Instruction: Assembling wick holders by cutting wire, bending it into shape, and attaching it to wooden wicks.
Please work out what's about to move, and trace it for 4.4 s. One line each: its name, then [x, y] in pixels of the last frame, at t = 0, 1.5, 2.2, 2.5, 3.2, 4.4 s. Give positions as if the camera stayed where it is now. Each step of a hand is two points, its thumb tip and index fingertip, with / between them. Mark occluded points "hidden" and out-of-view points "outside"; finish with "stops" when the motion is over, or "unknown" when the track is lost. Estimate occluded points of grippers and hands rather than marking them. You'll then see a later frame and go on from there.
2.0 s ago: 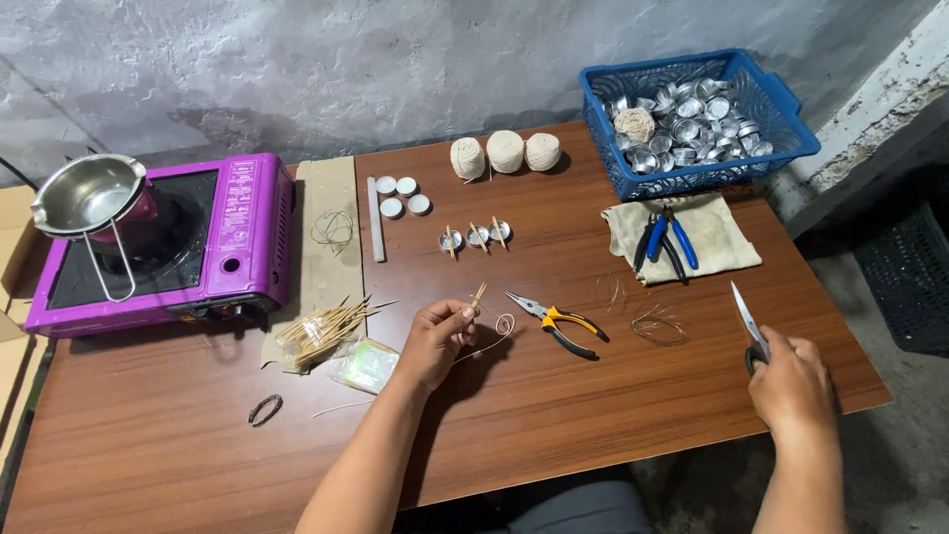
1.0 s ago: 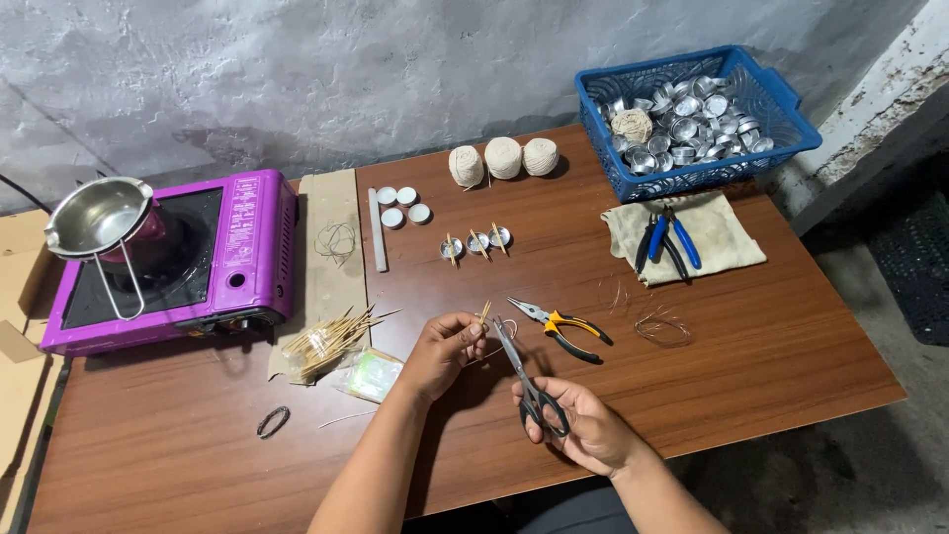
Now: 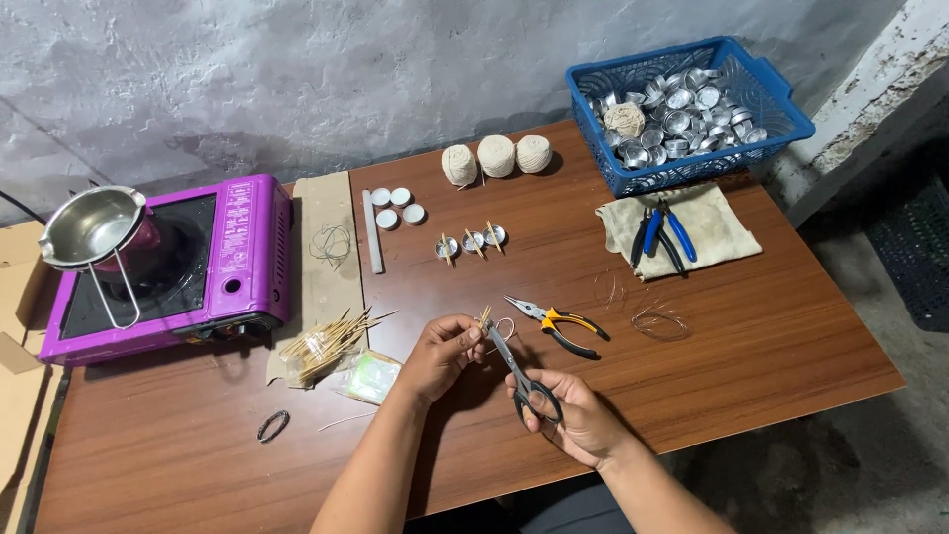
black-handled scissors: [517, 374] [719, 324] stops
coil of thin copper wire: [657, 319] hidden hidden hidden [611, 336] [609, 323]
left hand: [480, 334]/[483, 337] [479, 324]/[483, 328] [480, 323]/[483, 325] [479, 323]/[485, 325] [487, 330]/[490, 334] [500, 323]/[502, 326]
right hand: [528, 397]/[506, 381] [622, 318]/[606, 311] [605, 308]/[603, 305] [622, 285]/[615, 277] [595, 297]/[574, 293] [504, 328]/[506, 340]

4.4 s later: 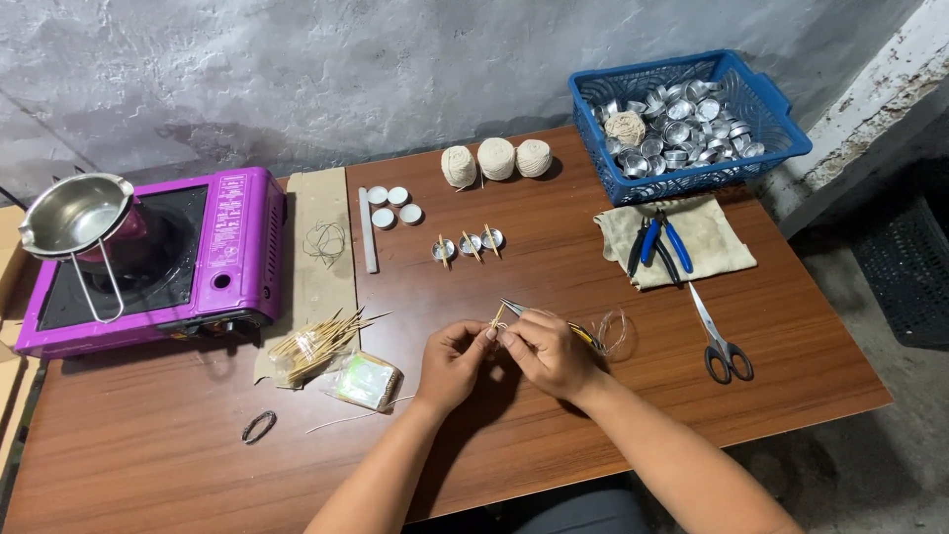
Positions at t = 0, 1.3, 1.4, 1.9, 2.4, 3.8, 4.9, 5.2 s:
wooden sticks with white wick string: [492, 325] [508, 334] [511, 336] [513, 337] [514, 348] [505, 343] stops
left hand: [499, 329]/[501, 332] [502, 343]/[508, 338] [502, 346]/[508, 341] [506, 347]/[511, 344] [509, 355]/[510, 359] [508, 348]/[510, 352] stops
right hand: [504, 335]/[505, 347] [506, 342]/[513, 345] [506, 343]/[521, 348] [507, 354]/[506, 314] [503, 368]/[490, 331] [510, 351]/[506, 349] [512, 343]/[505, 338] [507, 342]/[503, 336]

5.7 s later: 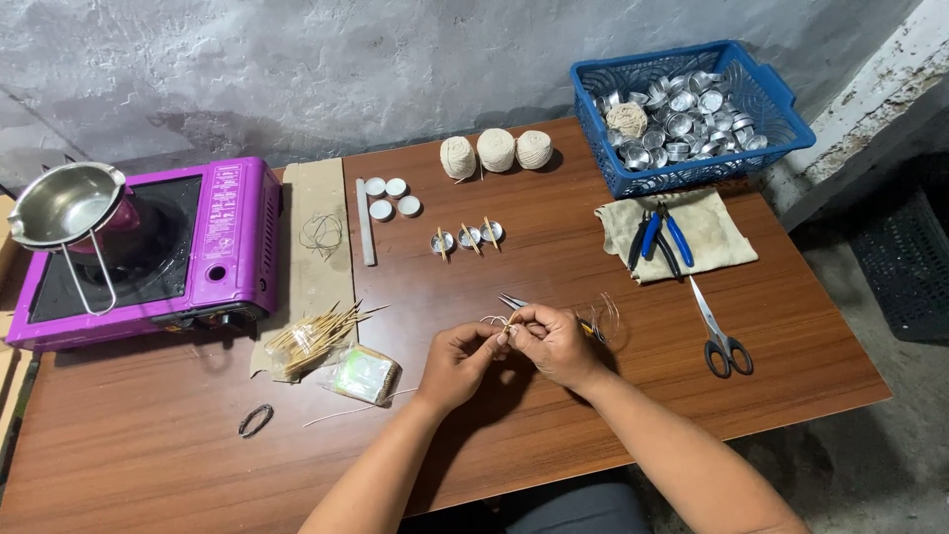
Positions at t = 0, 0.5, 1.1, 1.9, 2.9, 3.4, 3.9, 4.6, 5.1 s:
black-handled scissors: [715, 331] [715, 331] [715, 331] [715, 331] [715, 331] [721, 335] [726, 351] [549, 418] [541, 422]
coil of thin copper wire: [605, 323] [607, 324] [607, 323] [618, 345] [613, 373] stops
left hand: [506, 333]/[508, 332] [509, 332]/[516, 338] [494, 325]/[494, 317] [509, 342]/[498, 317] [502, 337]/[503, 330] stops
right hand: [505, 329]/[500, 328] [507, 336]/[500, 332] [502, 338]/[500, 340] [515, 320]/[515, 330] [604, 304]/[582, 283] [720, 365]/[719, 330] [734, 383]/[747, 345] [535, 455]/[534, 409] [526, 458]/[524, 437]

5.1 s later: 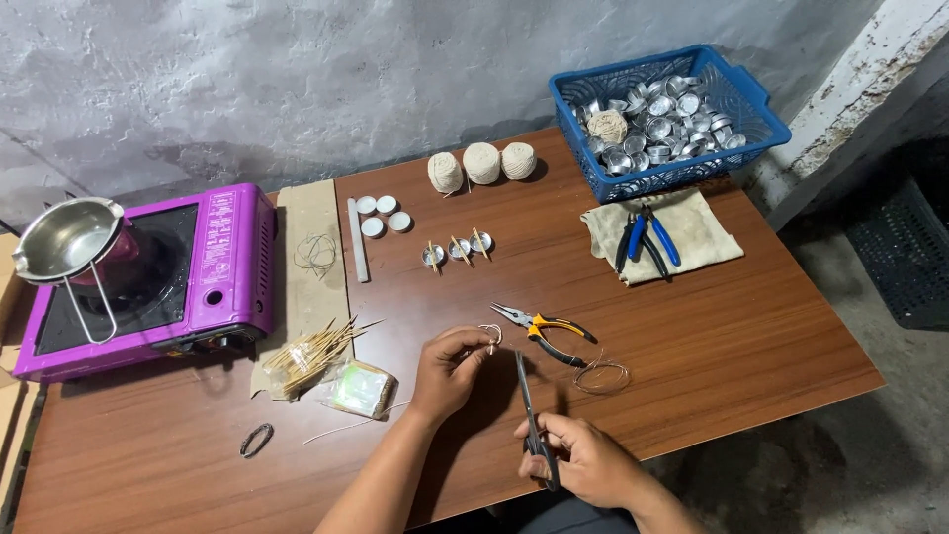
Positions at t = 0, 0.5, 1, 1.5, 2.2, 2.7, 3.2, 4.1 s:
black-handled scissors: [534, 426] [529, 415] [532, 410] [542, 404] [692, 335] [684, 334] [668, 332] [668, 332]
yellow and black needle-nose pliers: [537, 325] [537, 325] [537, 325] [537, 325] [537, 325] [537, 325] [537, 325] [530, 295]
wooden sticks with white wick string: [491, 344] [496, 347] [497, 348] [485, 336] [465, 320] stops
left hand: [490, 348]/[493, 341] [489, 354]/[497, 347] [491, 354]/[498, 347] [486, 341]/[486, 334] [471, 334]/[467, 319] [471, 332]/[465, 318] stops
right hand: [521, 463]/[519, 442] [523, 447]/[518, 434] [526, 439]/[522, 428] [532, 430]/[523, 412] [688, 353]/[696, 350] [688, 354]/[690, 344] [618, 327]/[610, 312] [532, 306]/[541, 299]

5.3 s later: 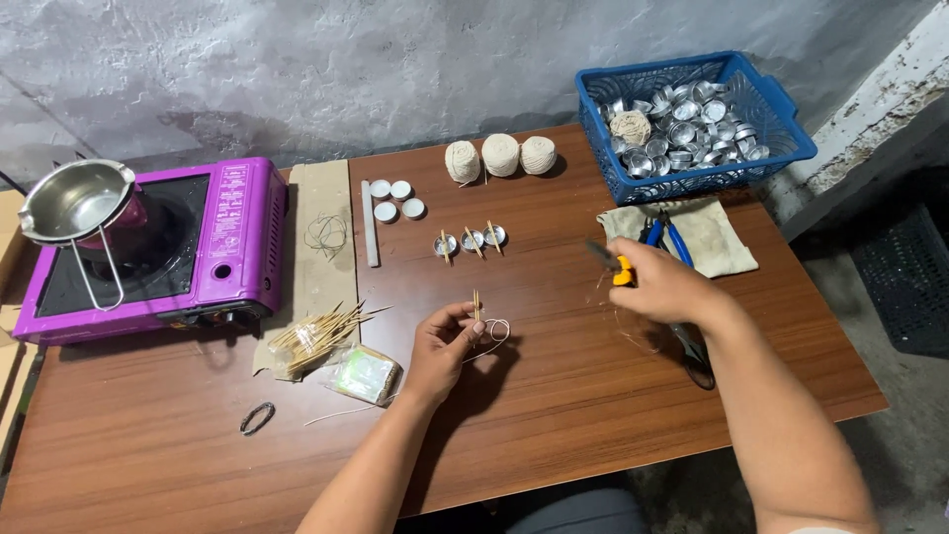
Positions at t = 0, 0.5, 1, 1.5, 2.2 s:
yellow and black needle-nose pliers: [623, 271] [649, 253] [604, 312] [539, 323] [545, 326]
wooden sticks with white wick string: [477, 311] [480, 311] [485, 318] [497, 322] [504, 329]
coil of thin copper wire: [638, 329] [664, 361] stops
left hand: [485, 325]/[480, 304] [485, 326]/[480, 306] [491, 332]/[486, 313] [501, 339]/[496, 319] [506, 345]/[503, 332]
right hand: [619, 302]/[605, 268] [638, 279]/[630, 245] [563, 333]/[562, 320] [498, 332]/[515, 324] [507, 328]/[521, 327]

